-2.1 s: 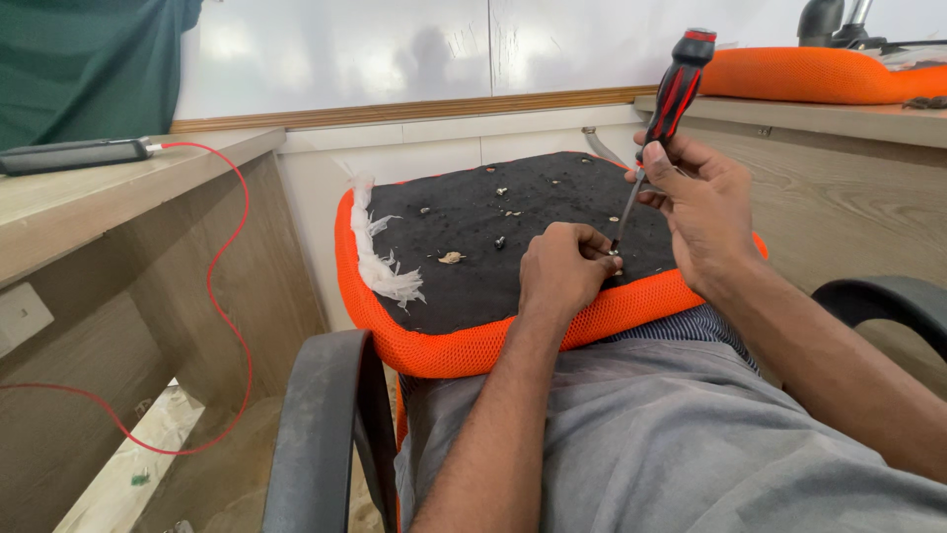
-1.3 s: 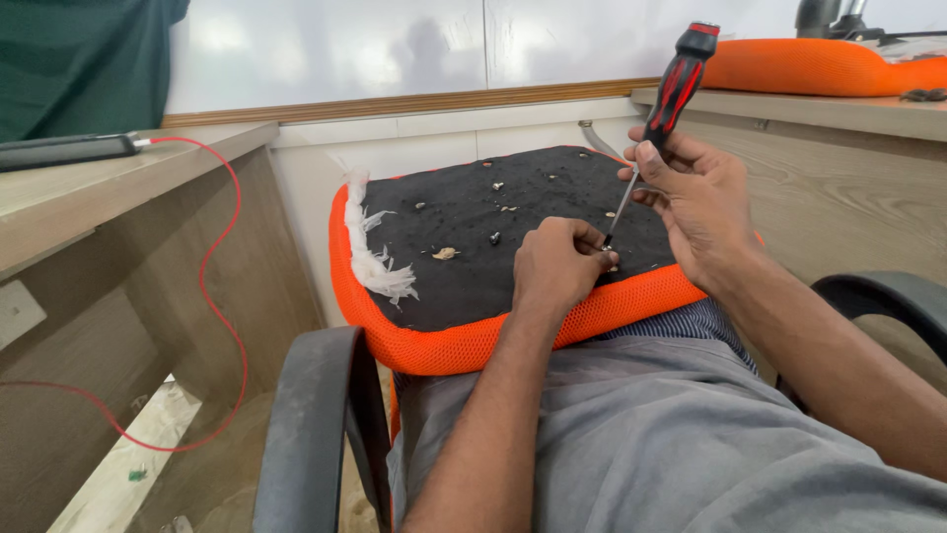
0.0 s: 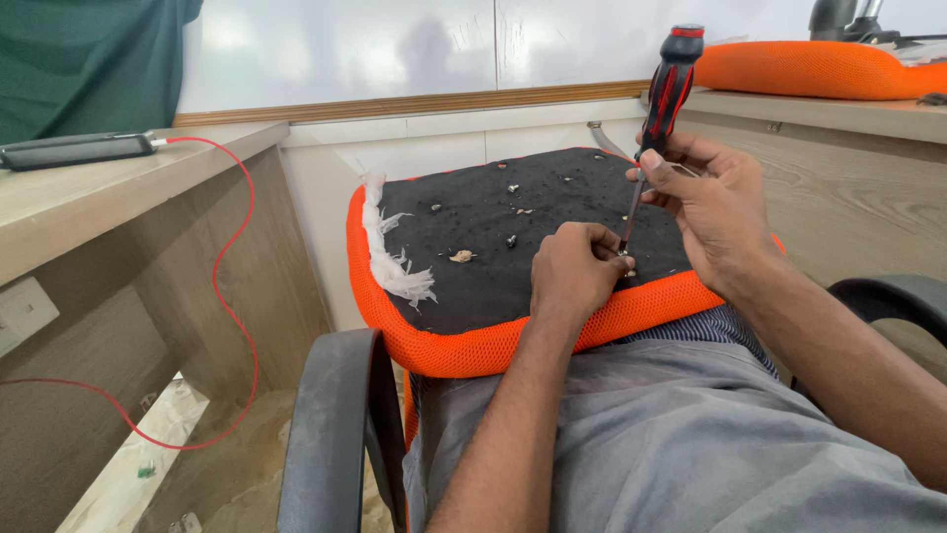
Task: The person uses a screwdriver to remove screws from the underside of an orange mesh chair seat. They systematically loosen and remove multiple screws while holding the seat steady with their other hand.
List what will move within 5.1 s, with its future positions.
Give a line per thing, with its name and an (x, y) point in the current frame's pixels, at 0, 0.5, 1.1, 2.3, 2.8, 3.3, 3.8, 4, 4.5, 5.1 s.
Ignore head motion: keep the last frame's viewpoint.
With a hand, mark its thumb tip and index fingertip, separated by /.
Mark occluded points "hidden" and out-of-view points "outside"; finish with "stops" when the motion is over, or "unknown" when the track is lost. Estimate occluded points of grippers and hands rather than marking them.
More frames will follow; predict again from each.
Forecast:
red and black screwdriver: (656, 136) (652, 137) (660, 134) (765, 133) (684, 185) (684, 185) (681, 182) (673, 182) (671, 178) (775, 169)
small silver screw: (623, 256) (622, 256) (624, 259) hidden hidden hidden hidden hidden hidden (501, 243)
left hand: (631, 263)/(617, 251) (633, 262)/(621, 250) (635, 264)/(619, 246) (616, 239)/(603, 237) (526, 259)/(532, 256) (503, 251)/(501, 247) (504, 227)/(484, 204) (550, 245)/(514, 229) (541, 230)/(533, 216) (661, 328)/(620, 266)
right hand: (646, 156)/(642, 142) (644, 159)/(642, 140) (655, 149)/(649, 133) (733, 131)/(768, 116) (657, 182)/(668, 177) (662, 178)/(684, 170) (657, 177)/(678, 167) (646, 179)/(667, 165) (643, 175)/(664, 160) (759, 115)/(750, 141)

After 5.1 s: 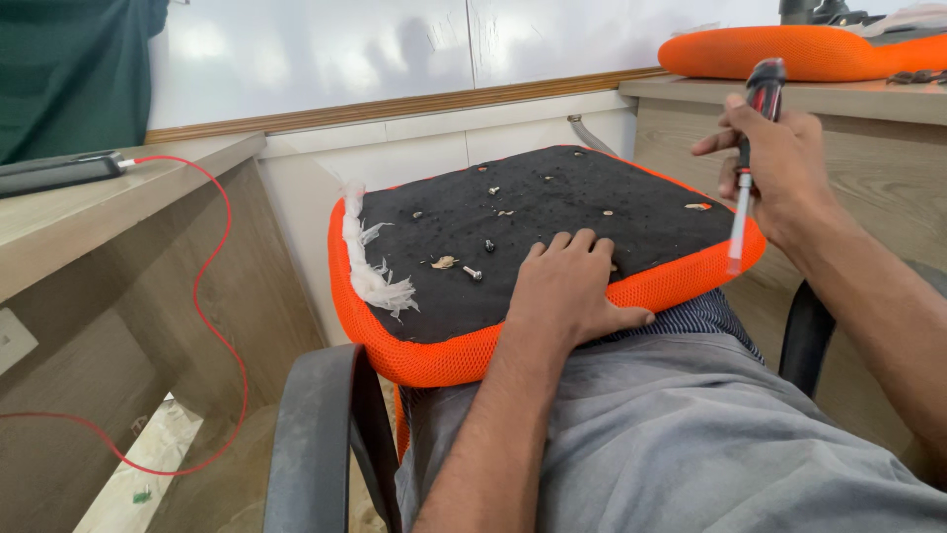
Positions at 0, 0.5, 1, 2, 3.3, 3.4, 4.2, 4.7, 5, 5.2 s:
red and black screwdriver: (750, 155) (742, 216) (737, 218) (725, 210) (698, 150) (697, 148) (672, 157) (674, 160) stops
orange mesh chair seat with black underside: (530, 247) (538, 234) (529, 229) (515, 227) (499, 244) stops
left hand: (646, 323)/(602, 262) (613, 293)/(579, 263) (545, 252)/(526, 244) (516, 257)/(514, 256) (672, 247)/(669, 241) (671, 244)/(665, 240) (652, 258)/(651, 242) (658, 264)/(654, 249) stops
right hand: (731, 103)/(724, 129) (707, 180)/(710, 200) (679, 195)/(702, 210) (663, 190)/(694, 199) (691, 74)/(697, 113) (692, 74)/(697, 112) (710, 97)/(653, 114) (708, 137)/(659, 144) (711, 142)/(664, 154) (712, 138)/(665, 161)

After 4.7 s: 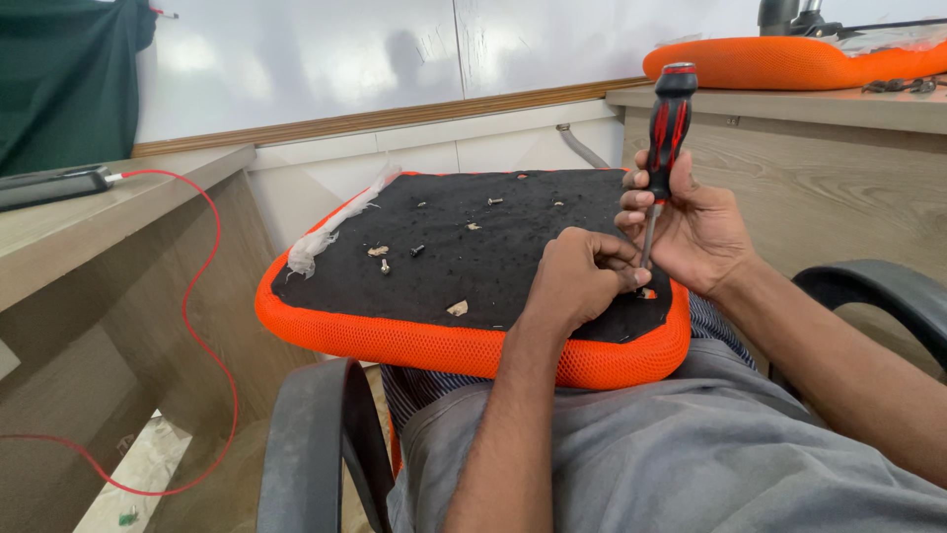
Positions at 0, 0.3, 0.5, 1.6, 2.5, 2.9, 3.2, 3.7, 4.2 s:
red and black screwdriver: (660, 175) (662, 181) (661, 180) (652, 181) (637, 181) stops
right hand: (692, 153)/(645, 159) (695, 158)/(650, 169) (696, 153)/(651, 176) (681, 165)/(634, 176) (660, 165)/(616, 172) (668, 164)/(622, 163) (675, 163)/(624, 163) (663, 170)/(626, 161) (669, 164)/(621, 165)

